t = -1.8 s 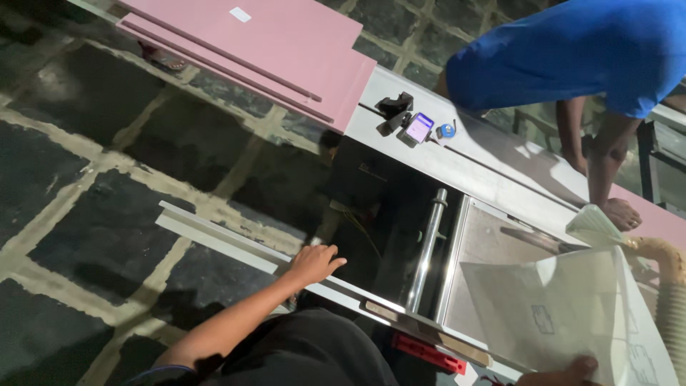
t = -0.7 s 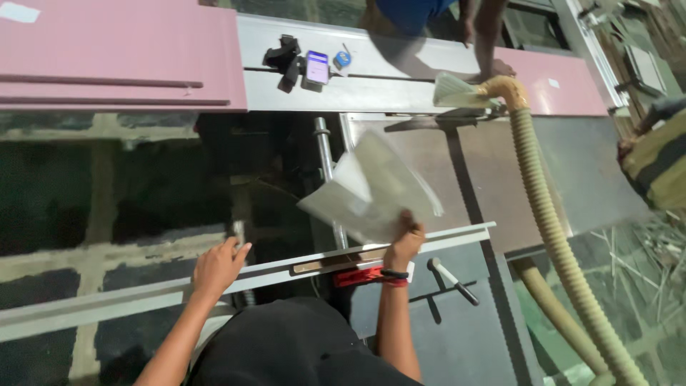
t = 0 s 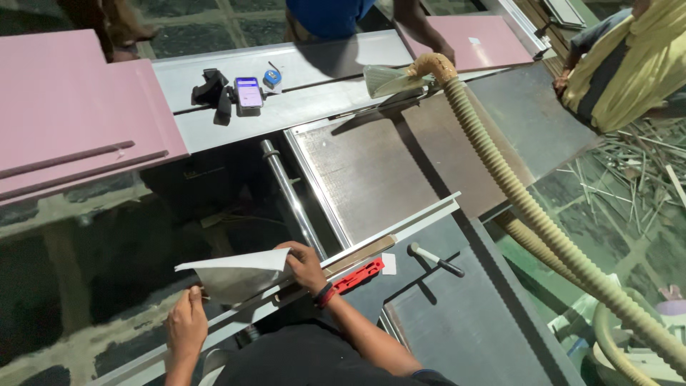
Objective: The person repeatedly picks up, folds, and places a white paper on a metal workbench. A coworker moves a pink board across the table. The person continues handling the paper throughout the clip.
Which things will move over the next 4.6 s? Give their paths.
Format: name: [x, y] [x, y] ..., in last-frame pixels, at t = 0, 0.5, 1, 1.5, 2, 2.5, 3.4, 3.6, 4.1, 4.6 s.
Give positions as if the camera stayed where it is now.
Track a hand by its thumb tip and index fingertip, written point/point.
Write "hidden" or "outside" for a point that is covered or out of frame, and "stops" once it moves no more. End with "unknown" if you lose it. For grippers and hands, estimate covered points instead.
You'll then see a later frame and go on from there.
white paper sheets: [238, 274] [237, 258] [228, 257] [236, 259] [233, 262] [229, 262] [227, 253] stops
left hand: [195, 289]/[201, 295] [208, 295]/[193, 287] [202, 290]/[183, 276] [207, 285]/[188, 282] [204, 285]/[187, 281] [201, 284]/[182, 280] [196, 278]/[176, 275] stops
right hand: [283, 253]/[277, 249] [274, 250]/[272, 250] [266, 254]/[271, 255] [269, 256]/[271, 256] [266, 257]/[269, 255] [264, 256]/[272, 257] [260, 248]/[272, 249] stops

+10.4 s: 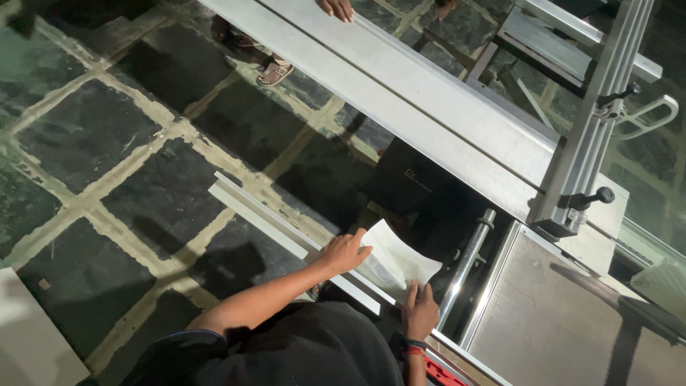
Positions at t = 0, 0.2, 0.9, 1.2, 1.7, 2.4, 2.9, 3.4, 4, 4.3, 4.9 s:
white paper sheets: [396, 261] [395, 262] [397, 261] [396, 260] [396, 261] [394, 264] [397, 264] [391, 263] [387, 259] [386, 257] [381, 261]
left hand: [369, 248]/[360, 235] [370, 248]/[360, 236] [370, 247]/[360, 237] [370, 246]/[360, 237] [370, 249]/[361, 237] [368, 252]/[360, 239] [369, 253]/[359, 241] [364, 253]/[356, 236] [365, 250]/[360, 237] [362, 251]/[355, 238] [355, 253]/[350, 239]
right hand: [415, 282]/[419, 289] [416, 282]/[419, 290] [415, 280]/[419, 291] [415, 280]/[419, 289] [415, 283]/[419, 290] [412, 286]/[416, 294] [413, 287]/[418, 293] [407, 288]/[410, 292] [408, 283]/[410, 290] [407, 282]/[409, 287] [400, 285]/[401, 291]

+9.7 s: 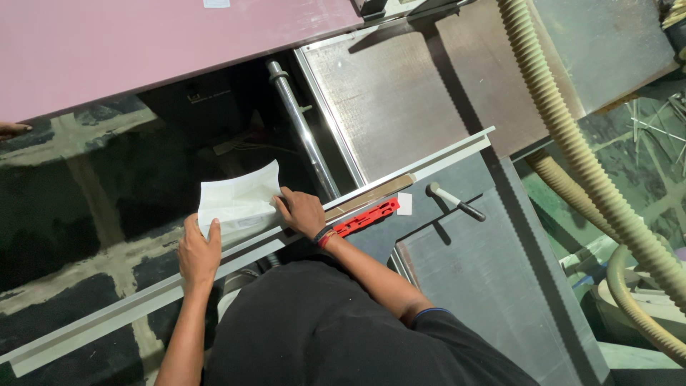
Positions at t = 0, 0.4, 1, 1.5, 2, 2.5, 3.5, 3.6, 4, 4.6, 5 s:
white paper sheets: [240, 203] [241, 203] [241, 204] [241, 205] [240, 204] [241, 205] [240, 207] [241, 206] [240, 206] [224, 204] [218, 222]
left hand: [214, 222]/[200, 218] [215, 223]/[201, 219] [216, 224]/[201, 220] [216, 223]/[201, 219] [215, 224]/[200, 219] [216, 223]/[200, 218] [216, 225]/[200, 222] [216, 226]/[201, 222] [216, 227]/[202, 223] [199, 228]/[190, 225] [209, 227]/[203, 225]
right hand: [275, 198]/[282, 198] [275, 199]/[282, 197] [275, 199]/[283, 199] [275, 201]/[283, 201] [275, 200]/[284, 201] [274, 202]/[283, 202] [275, 202]/[283, 201] [275, 202]/[283, 201] [275, 202]/[284, 202] [286, 174]/[293, 156] [305, 161]/[305, 145]

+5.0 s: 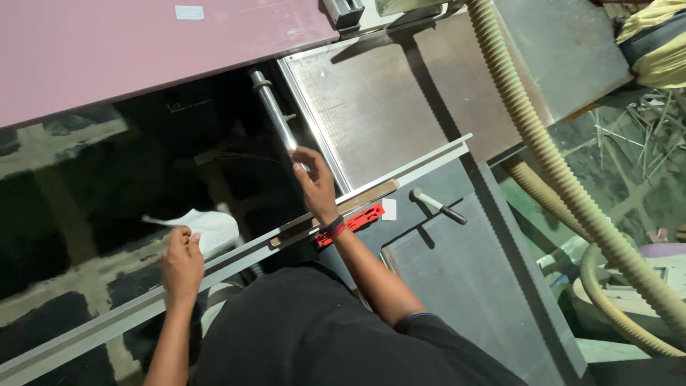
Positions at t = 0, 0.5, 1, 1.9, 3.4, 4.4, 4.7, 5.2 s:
white paper sheets: [204, 229] [202, 235] [201, 240] [201, 240] [204, 246] [206, 228] [229, 215] [235, 211]
left hand: [195, 234]/[188, 233] [196, 237]/[190, 236] [195, 238]/[190, 236] [194, 238]/[190, 237] [194, 243]/[190, 241] [198, 242]/[195, 241] [215, 243]/[210, 239] [220, 242]/[215, 241]
right hand: [294, 166]/[294, 151] [270, 203]/[271, 201] [269, 202]/[272, 202] [269, 203]/[272, 202] [270, 208]/[273, 207] [269, 205]/[273, 199] [268, 198]/[276, 184] [274, 197]/[276, 187]

